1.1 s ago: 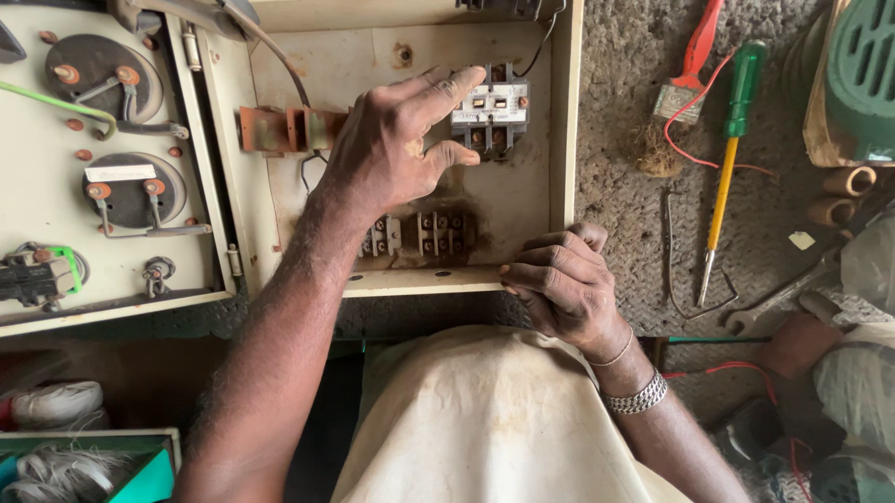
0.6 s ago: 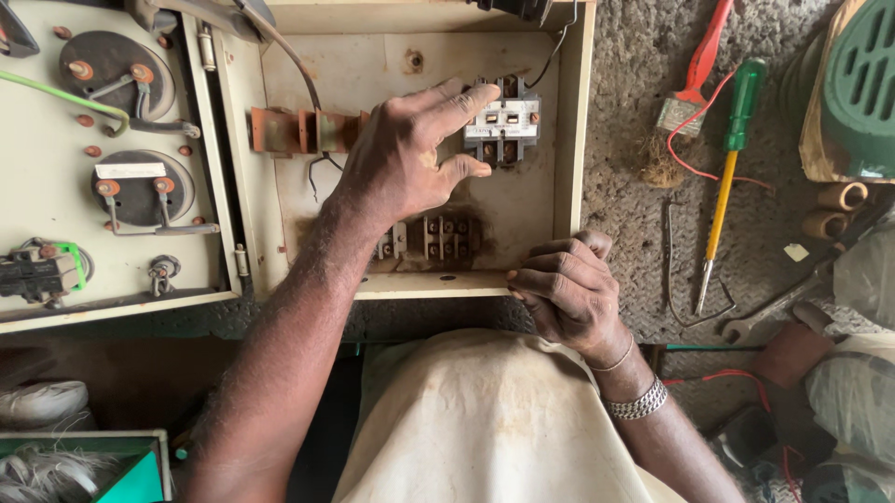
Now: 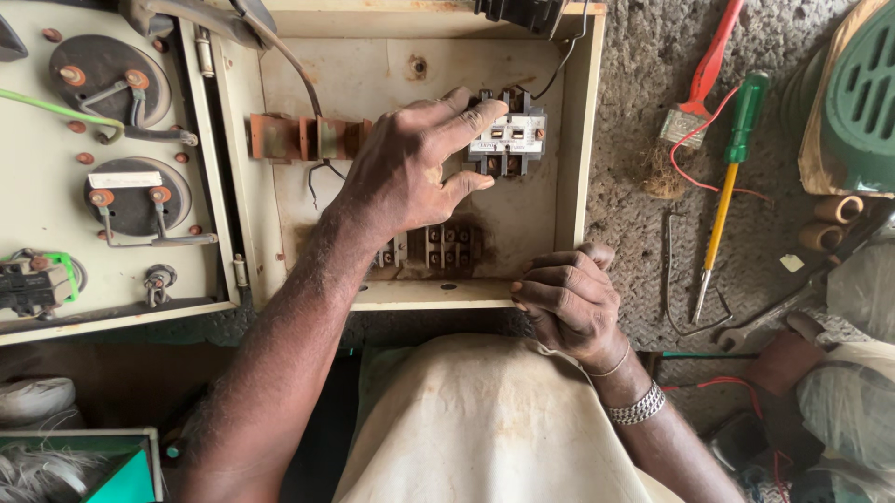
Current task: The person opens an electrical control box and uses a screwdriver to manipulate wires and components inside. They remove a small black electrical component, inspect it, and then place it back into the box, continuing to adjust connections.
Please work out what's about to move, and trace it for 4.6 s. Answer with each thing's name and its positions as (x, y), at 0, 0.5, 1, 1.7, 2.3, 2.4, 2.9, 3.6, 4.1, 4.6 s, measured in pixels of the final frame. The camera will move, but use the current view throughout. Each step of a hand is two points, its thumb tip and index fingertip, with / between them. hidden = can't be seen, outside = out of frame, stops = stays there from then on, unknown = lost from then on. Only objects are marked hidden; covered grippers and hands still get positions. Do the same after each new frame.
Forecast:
left hand: (490, 190)/(502, 104) (490, 190)/(504, 103) (493, 192)/(503, 105) (491, 181)/(488, 87) (471, 137)/(483, 85) (476, 138)/(491, 95) (488, 146)/(488, 113) (482, 141)/(478, 114) (493, 146)/(488, 116) (489, 151)/(487, 117)
right hand: (514, 291)/(518, 292) (518, 288)/(521, 290) (516, 289)/(520, 291) (544, 237)/(557, 224) (502, 199)/(506, 196) (502, 199)/(506, 196) (533, 188)/(552, 187) (521, 185)/(540, 189) (519, 184)/(533, 190) (525, 185)/(541, 193)

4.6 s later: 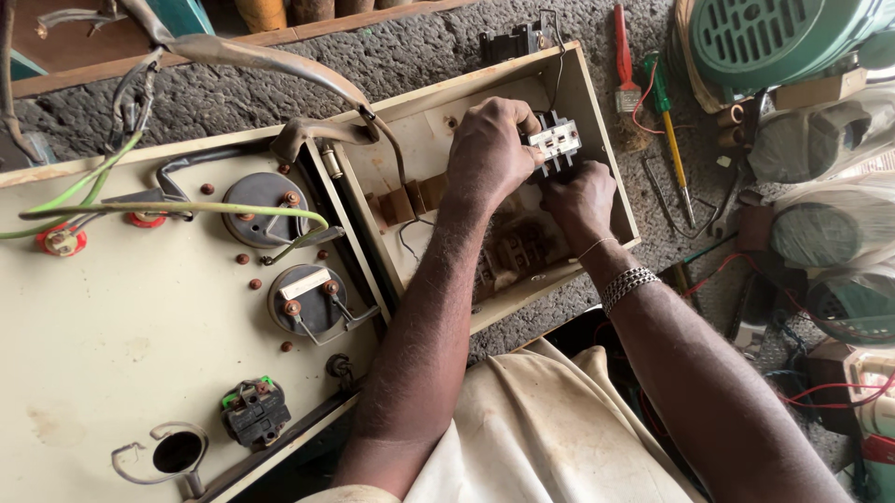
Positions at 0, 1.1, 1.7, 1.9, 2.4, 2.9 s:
green and yellow screwdriver: (671, 137) (671, 137) (671, 137) (671, 137) (848, 65) outside
right hand: (544, 181)/(555, 183) (541, 174)/(555, 182) (719, 174)/(721, 161) (683, 144)/(691, 134) (800, 111)/(794, 102) (872, 55)/(834, 70)

